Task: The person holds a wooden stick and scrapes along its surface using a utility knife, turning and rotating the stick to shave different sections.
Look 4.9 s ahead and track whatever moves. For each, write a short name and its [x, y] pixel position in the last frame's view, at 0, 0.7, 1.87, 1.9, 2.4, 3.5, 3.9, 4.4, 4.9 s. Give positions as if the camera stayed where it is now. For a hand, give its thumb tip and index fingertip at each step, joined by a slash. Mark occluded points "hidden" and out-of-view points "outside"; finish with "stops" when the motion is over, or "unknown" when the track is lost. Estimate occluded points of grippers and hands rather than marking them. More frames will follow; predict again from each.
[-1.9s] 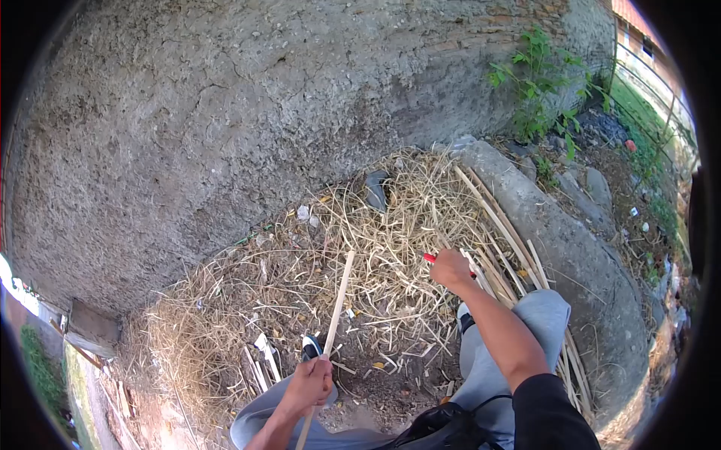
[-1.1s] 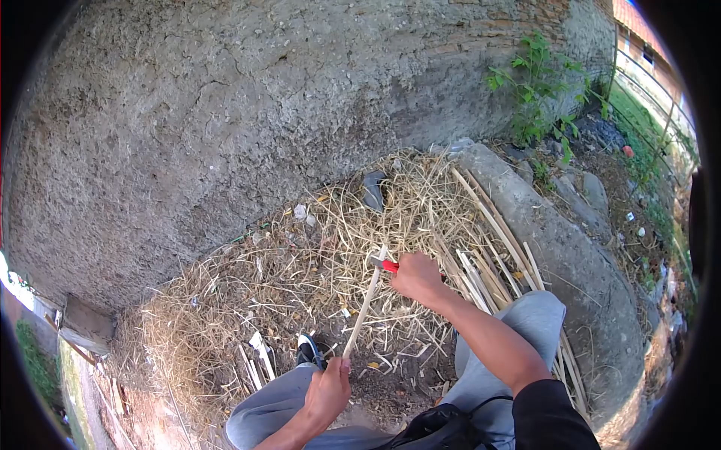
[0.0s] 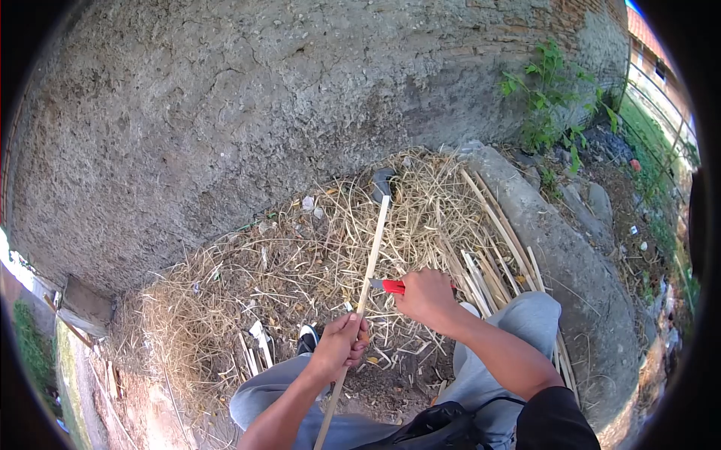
long thin wooden stick: [358, 318] [367, 319] [364, 321] [365, 321] [377, 331] [350, 321] [360, 322] [369, 311] [374, 306]
red utility knife: [403, 288] [400, 286] [395, 293] [396, 289] [434, 233] [409, 245] [403, 263] [403, 255] [411, 253]
left hand: [356, 316]/[364, 329] [368, 326]/[371, 340] [366, 324]/[369, 340] [369, 328]/[371, 344] [375, 339]/[375, 352] [354, 334]/[353, 326] [363, 334]/[372, 326] [361, 319]/[387, 315] [366, 314]/[393, 312]
right hand: [402, 292]/[410, 290] [405, 285]/[412, 286] [398, 296]/[405, 294] [404, 288]/[410, 286] [429, 239]/[438, 240] [407, 255]/[411, 257] [378, 272]/[385, 268] [378, 261]/[375, 263] [386, 260]/[381, 257]

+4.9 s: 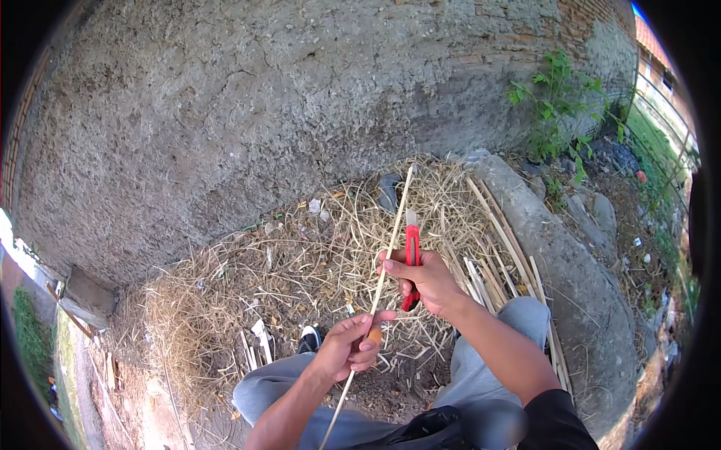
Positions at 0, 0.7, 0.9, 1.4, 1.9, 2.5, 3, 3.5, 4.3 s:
long thin wooden stick: [374, 307] [376, 306] [377, 305] [378, 305] [380, 308] [378, 312] [381, 313] [385, 308] [423, 286]
red utility knife: [412, 258] [412, 259] [413, 263] [411, 264] [418, 256] [409, 265] [413, 263] [412, 262] [486, 205]
left hand: [366, 315]/[392, 314] [370, 321]/[389, 312] [367, 316]/[389, 311] [369, 319]/[387, 311] [367, 316]/[386, 317] [371, 316]/[385, 317] [376, 321]/[388, 321] [368, 321]/[386, 323] [383, 359]/[398, 354]
right hand: [387, 263]/[383, 260] [390, 267]/[380, 257] [395, 265]/[379, 253] [394, 263]/[378, 252] [400, 251]/[386, 245] [387, 262]/[379, 262] [388, 259]/[391, 271] [392, 253]/[391, 269] [475, 184]/[467, 189]

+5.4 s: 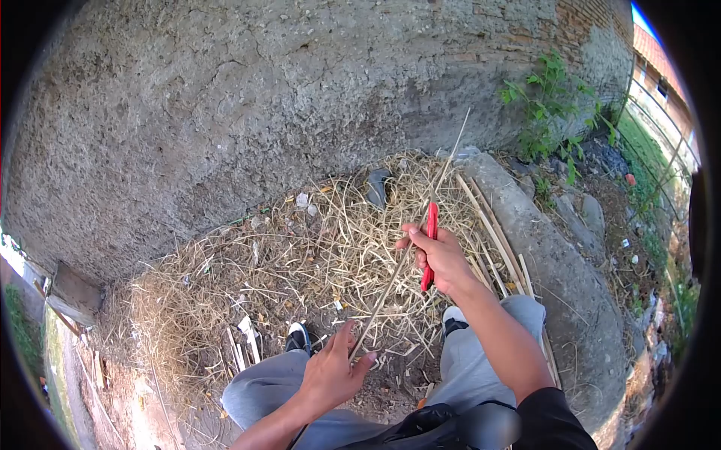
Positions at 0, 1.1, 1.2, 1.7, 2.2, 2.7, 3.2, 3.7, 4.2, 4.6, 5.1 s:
long thin wooden stick: [392, 281] [350, 267] [350, 264] [347, 262] [349, 255] [396, 235] [370, 229] [369, 237] [358, 248] [349, 234] [345, 246]
red utility knife: [430, 241] [378, 289] [375, 294] [366, 306] [370, 306] [407, 253] [387, 278] [381, 284] [375, 276] [461, 190] [384, 270]
left hand: [364, 350]/[354, 337] [356, 322]/[353, 332] [360, 326]/[352, 334] [357, 325]/[346, 334] [359, 326]/[349, 333] [376, 315]/[371, 320] [353, 311]/[352, 318] [349, 325]/[348, 329] [343, 324]/[342, 329] [324, 338]/[323, 344] [327, 328]/[324, 334]
right hand: [412, 231]/[403, 228] [374, 294]/[374, 278] [370, 299]/[371, 285] [364, 311]/[362, 299] [363, 311]/[367, 301] [379, 261]/[380, 254] [383, 283]/[383, 266] [379, 287]/[385, 284] [371, 281]/[375, 277] [453, 197]/[457, 201] [379, 275]/[388, 268]

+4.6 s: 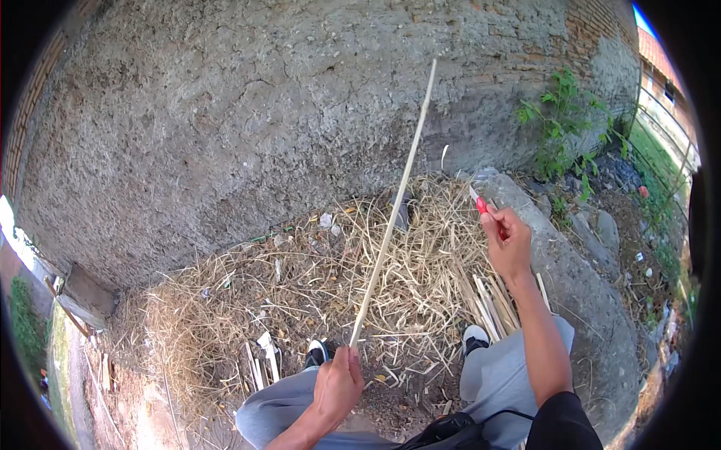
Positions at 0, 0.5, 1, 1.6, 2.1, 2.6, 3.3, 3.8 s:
long thin wooden stick: [382, 254] [378, 265] [401, 262] [394, 263] [393, 276] [406, 272] [404, 272] [397, 273]
red utility knife: [487, 213] [416, 288] [412, 303] [476, 219] [410, 304] [416, 303] [418, 300] [417, 293]
left hand: [356, 353]/[354, 359] [358, 343]/[355, 349] [376, 342]/[376, 350] [357, 354]/[357, 364] [368, 344]/[369, 358] [376, 345]/[377, 357] [376, 354]/[376, 366] [374, 361]/[377, 375]
right hand: [479, 219]/[482, 223] [411, 293]/[419, 287] [408, 309]/[418, 304] [468, 225]/[473, 230] [407, 309]/[415, 304] [413, 310]/[421, 304] [416, 305]/[421, 300] [417, 291]/[420, 286]

